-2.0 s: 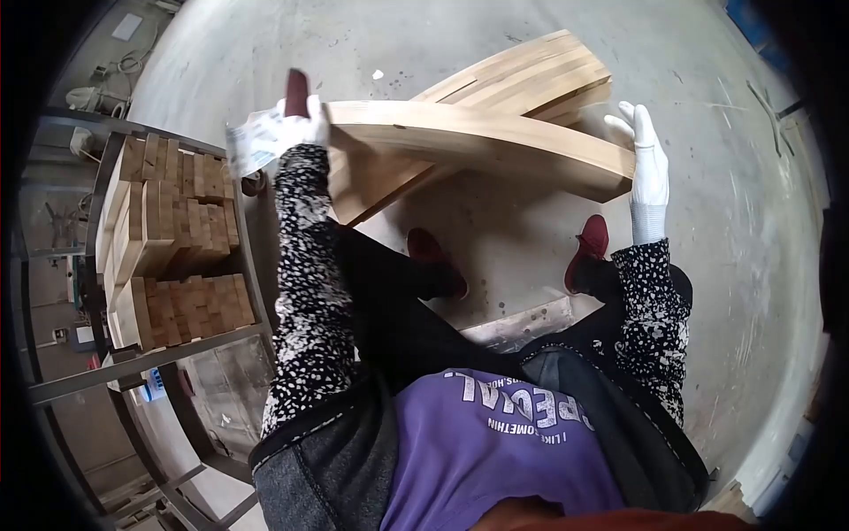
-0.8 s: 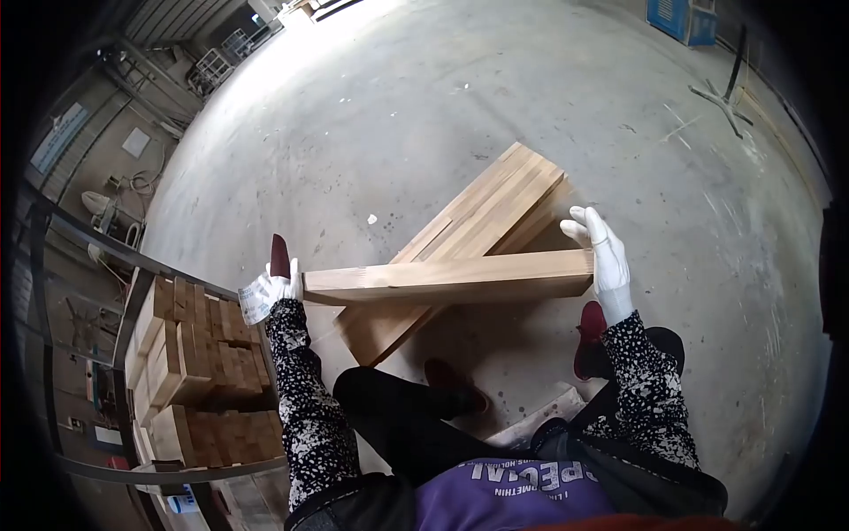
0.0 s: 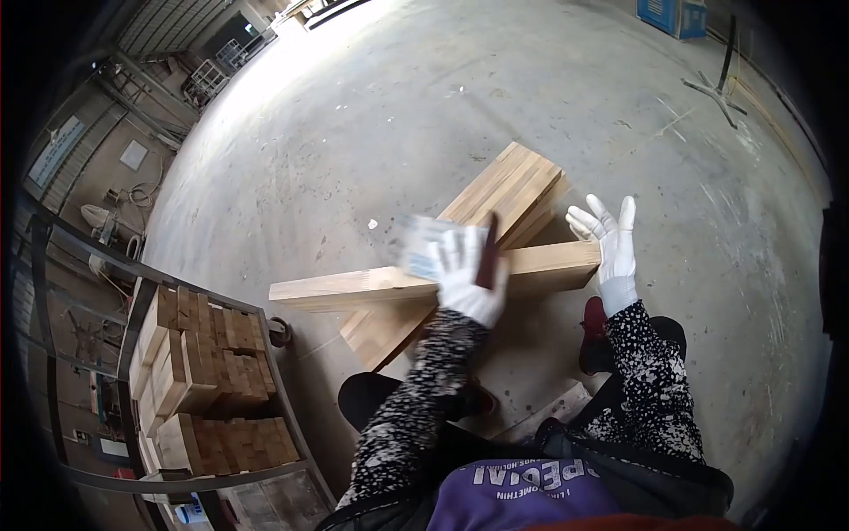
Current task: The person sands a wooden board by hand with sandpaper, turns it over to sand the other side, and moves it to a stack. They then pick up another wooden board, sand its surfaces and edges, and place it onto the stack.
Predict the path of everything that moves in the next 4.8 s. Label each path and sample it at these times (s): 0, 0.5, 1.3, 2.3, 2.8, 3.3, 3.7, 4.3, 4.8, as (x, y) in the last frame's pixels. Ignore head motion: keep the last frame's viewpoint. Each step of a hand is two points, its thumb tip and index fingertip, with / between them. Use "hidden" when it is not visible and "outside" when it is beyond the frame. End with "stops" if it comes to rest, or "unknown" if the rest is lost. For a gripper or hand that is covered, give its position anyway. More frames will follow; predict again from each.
folded maroon sandpaper sheet: (451, 248) (457, 237) (556, 260) (547, 250) (318, 284) (291, 288) (338, 278) (272, 294) (305, 284)
left hand: (499, 264)/(481, 228) (498, 258)/(484, 226) (586, 297)/(582, 259) (584, 283)/(575, 246) (363, 269)/(329, 262) (328, 276)/(297, 273) (389, 281)/(360, 256) (308, 275)/(284, 277) (326, 281)/(301, 280)
right hand: (630, 202)/(587, 200) (638, 204)/(588, 200) (644, 212)/(599, 203) (569, 277)/(569, 244) (563, 276)/(568, 241) (564, 276)/(570, 244) (561, 275)/(566, 243) (560, 274)/(568, 245) (575, 280)/(577, 276)

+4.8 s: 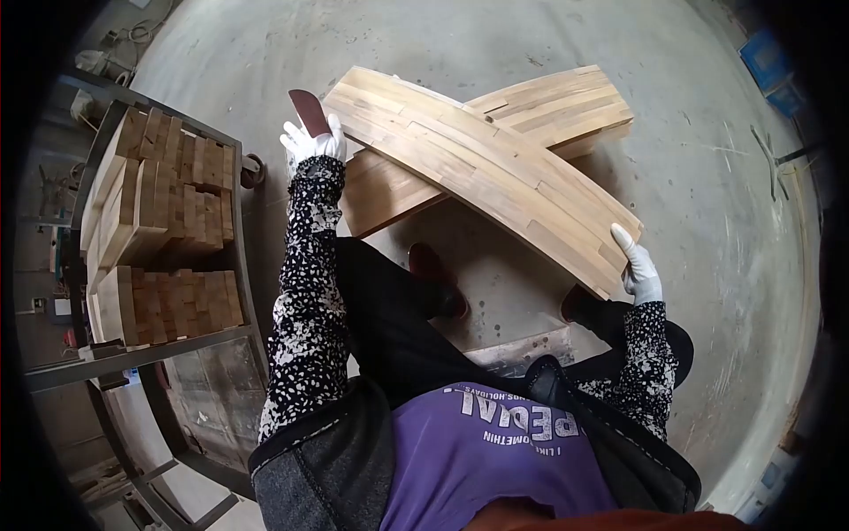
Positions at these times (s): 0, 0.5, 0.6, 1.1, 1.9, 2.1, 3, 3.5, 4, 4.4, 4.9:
folded maroon sandpaper sheet: (309, 115) (331, 118) (322, 113) (466, 137) (327, 128) (365, 128) (431, 112) (331, 74) (347, 124) (370, 116) (306, 144)
left hand: (337, 117)/(305, 111) (381, 103)/(354, 91) (387, 102)/(364, 88) (504, 165)/(501, 129) (358, 132)/(332, 113) (397, 135)/(382, 106) (448, 122)/(435, 96) (361, 80)/(333, 54) (378, 120)/(358, 101) (417, 113)/(403, 85) (365, 124)/(346, 102)
right hand: (619, 230)/(614, 226) (647, 194)/(634, 201) (649, 194)/(634, 201) (653, 194)/(631, 202) (652, 200)/(633, 196) (647, 201)/(632, 200) unknown

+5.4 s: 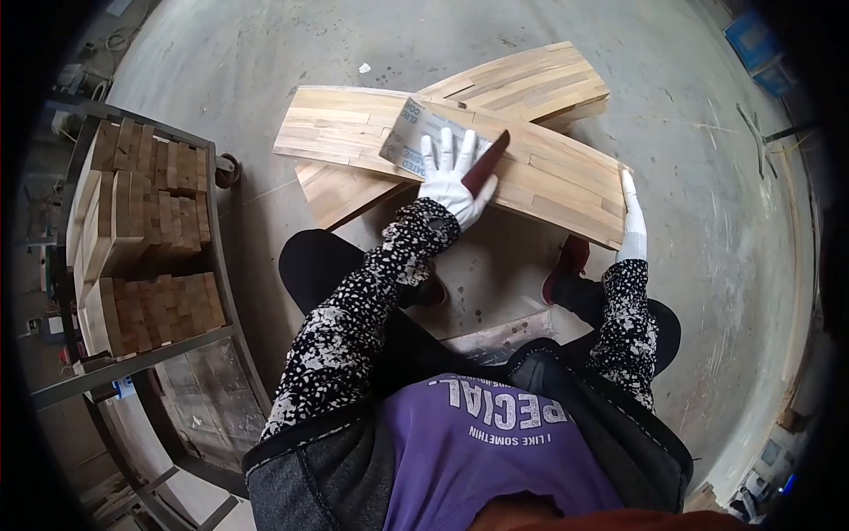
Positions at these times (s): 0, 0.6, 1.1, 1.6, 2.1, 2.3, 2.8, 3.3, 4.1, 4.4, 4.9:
curved laminated wooden board: (455, 146) (458, 149) (460, 145) (439, 148) (439, 137) (427, 141) (427, 152) (433, 155) (433, 154) (435, 161) (434, 145)
folded maroon sandpaper sheet: (442, 146) (377, 140) (434, 123) (445, 136) (438, 128) (441, 125) (358, 188) (558, 117) (540, 82) (549, 88) (519, 45)
left hand: (485, 177)/(481, 138) (432, 153)/(413, 119) (496, 146)/(486, 105) (480, 221)/(473, 169) (280, 134)/(284, 147) (279, 148)/(293, 170) (291, 213)/(294, 232) (286, 189)/(289, 204) stops
right hand: (628, 174)/(612, 176) (627, 171)/(613, 177) (615, 144)/(638, 145) (417, 188)/(451, 144) (392, 153)/(445, 106) (403, 149)/(437, 109) (339, 230)/(336, 191) (531, 121)/(550, 107) (501, 108)/(527, 93) (513, 97)/(543, 76) (521, 51)/(513, 56)

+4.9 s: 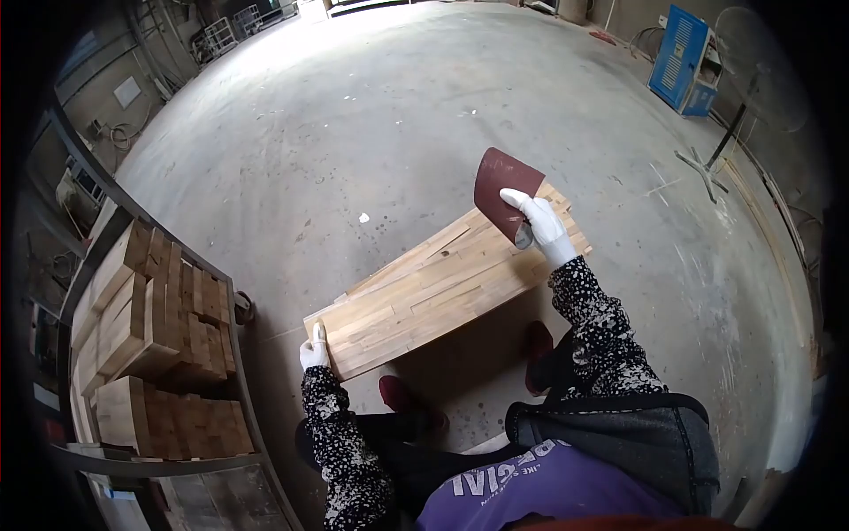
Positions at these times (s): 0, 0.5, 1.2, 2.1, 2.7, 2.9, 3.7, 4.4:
curved laminated wooden board: (444, 283) (456, 286) (474, 276) (437, 292) (442, 286) (442, 289) (439, 276) (442, 279)
folded maroon sandpaper sheet: (507, 194) (530, 217) (463, 264) (535, 213) (378, 299) (509, 219) (549, 208) (557, 206)
left hand: (318, 325)/(318, 343) (315, 312)/(302, 328) (437, 286)/(437, 273) (299, 307)/(291, 312) (314, 312)/(312, 326) (311, 313)/(310, 330) (310, 335)/(312, 353) (315, 333)/(323, 347)
right hand: (510, 199)/(503, 202) (551, 198)/(536, 196) (479, 242)/(459, 242) (511, 225)/(519, 200) (372, 323)/(365, 297) (487, 233)/(502, 214) (516, 227)/(530, 208) (519, 230)/(530, 211)

